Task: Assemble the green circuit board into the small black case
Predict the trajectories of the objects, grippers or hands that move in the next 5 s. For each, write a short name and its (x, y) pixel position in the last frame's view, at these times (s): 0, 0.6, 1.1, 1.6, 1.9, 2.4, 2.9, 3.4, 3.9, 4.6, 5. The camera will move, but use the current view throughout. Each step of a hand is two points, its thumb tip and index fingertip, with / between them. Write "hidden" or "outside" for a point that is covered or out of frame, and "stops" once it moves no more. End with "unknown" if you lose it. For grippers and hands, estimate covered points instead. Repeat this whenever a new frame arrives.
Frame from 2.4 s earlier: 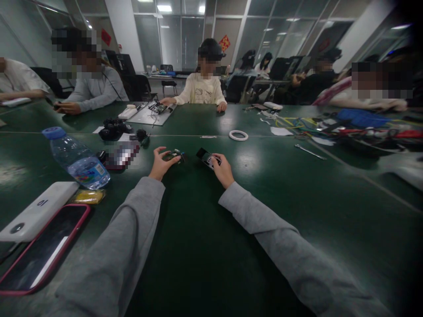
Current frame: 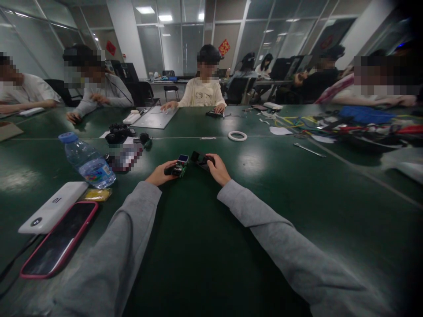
green circuit board with small display: (180, 166) (182, 165) (186, 165) (192, 162) stops
small black case: (202, 160) (202, 160) (202, 160) (204, 159) (207, 156) (209, 153) (210, 154) (208, 155) (206, 157) stops
left hand: (177, 177)/(179, 161) (183, 178)/(175, 156) (189, 187)/(184, 172) (196, 182)/(197, 177) (183, 166)/(177, 152) (188, 169)/(184, 152) (189, 170)/(185, 153) (190, 171)/(189, 157) (190, 172)/(189, 160) stops
right hand: (208, 161)/(206, 155) (209, 160)/(207, 155) (209, 159)/(208, 155) (210, 159)/(209, 154) (212, 158)/(213, 151) (219, 153)/(216, 152) (222, 152)/(216, 153) (220, 154)/(215, 152) (217, 159)/(212, 152) (212, 163)/(213, 153) (208, 162)/(212, 153)

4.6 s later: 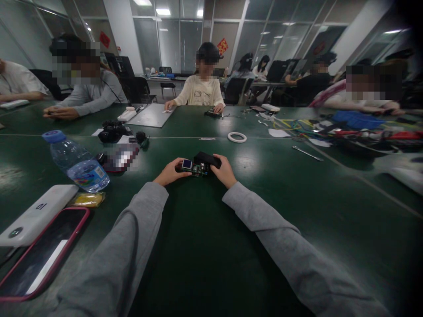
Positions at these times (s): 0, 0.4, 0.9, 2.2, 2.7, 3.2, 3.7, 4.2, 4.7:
small black case: (208, 160) (208, 161) (208, 161) hidden (384, 204) stops
left hand: (189, 175)/(189, 162) (190, 175)/(189, 163) (190, 175)/(188, 163) (189, 175)/(188, 163) (189, 176)/(188, 163) (188, 166)/(186, 161) (187, 162)/(188, 162) stops

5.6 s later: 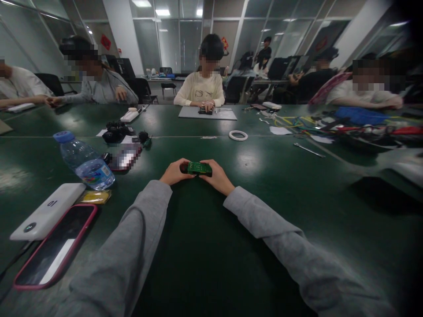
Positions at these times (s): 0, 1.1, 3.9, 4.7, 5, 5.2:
green circuit board with small display: (198, 168) (200, 167) (290, 158) (183, 169) stops
small black case: (384, 195) (384, 195) (287, 162) (185, 171) (185, 170) (188, 169)
left hand: (194, 177)/(192, 165) (194, 176)/(192, 167) (188, 166)/(190, 163) (179, 155)/(181, 154) stops
right hand: (202, 176)/(201, 163) (201, 175)/(203, 162) (272, 161)/(284, 156) (187, 179)/(189, 163) (188, 179)/(190, 165) (192, 176)/(192, 163)

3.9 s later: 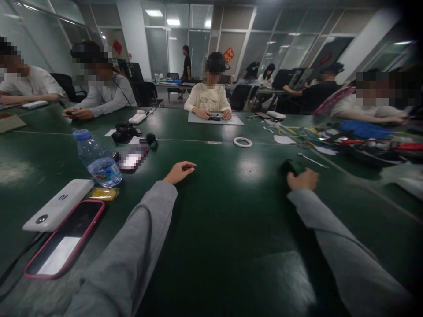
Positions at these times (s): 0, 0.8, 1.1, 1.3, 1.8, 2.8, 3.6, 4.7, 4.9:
green circuit board with small display: (295, 167) (189, 172) (189, 172) (192, 171) (198, 167) stops
small black case: (292, 171) (196, 173) (196, 173) (198, 171) (204, 167) stops
left hand: (194, 169)/(195, 166) (186, 158)/(187, 157) (185, 158)/(187, 157) (186, 158)/(188, 157) (192, 168)/(191, 159) (190, 162)/(190, 157) stops
right hand: (276, 168)/(289, 165) (192, 182)/(195, 167) (194, 181)/(196, 168) (197, 179)/(198, 166) (202, 176)/(205, 164) (204, 169)/(204, 164) stops

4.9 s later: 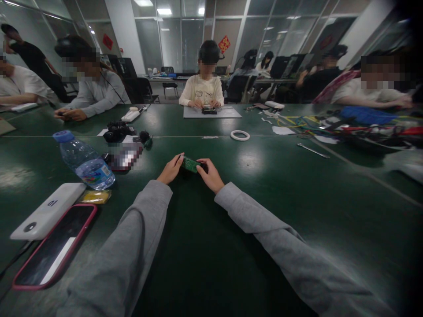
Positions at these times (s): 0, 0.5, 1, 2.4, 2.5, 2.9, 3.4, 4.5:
left hand: (183, 157)/(185, 153) (182, 157)/(185, 153) (182, 157)/(185, 154) (183, 158)/(185, 154) (185, 159)/(185, 154) (189, 164)/(185, 154) (186, 161)/(185, 154) (183, 159)/(185, 154)

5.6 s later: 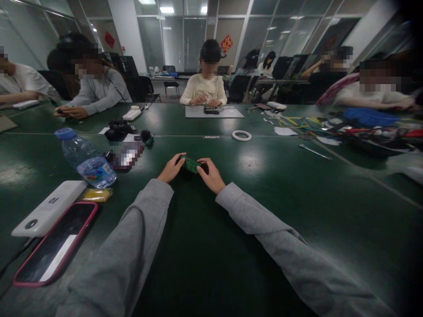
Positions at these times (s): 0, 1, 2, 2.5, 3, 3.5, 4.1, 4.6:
small black case: (194, 166) (194, 166) (196, 167) (191, 165) (187, 168) stops
left hand: (185, 158)/(187, 154) (186, 159)/(187, 154) (186, 158)/(187, 154) (181, 154)/(185, 155) (180, 155)/(183, 153) (179, 164)/(182, 152) (179, 159)/(171, 158) (178, 157)/(165, 160)
right hand: (198, 168)/(198, 162) (198, 168)/(198, 162) (199, 167)/(199, 162) (195, 172)/(196, 162) (200, 176)/(190, 163) (189, 178)/(194, 162) stops

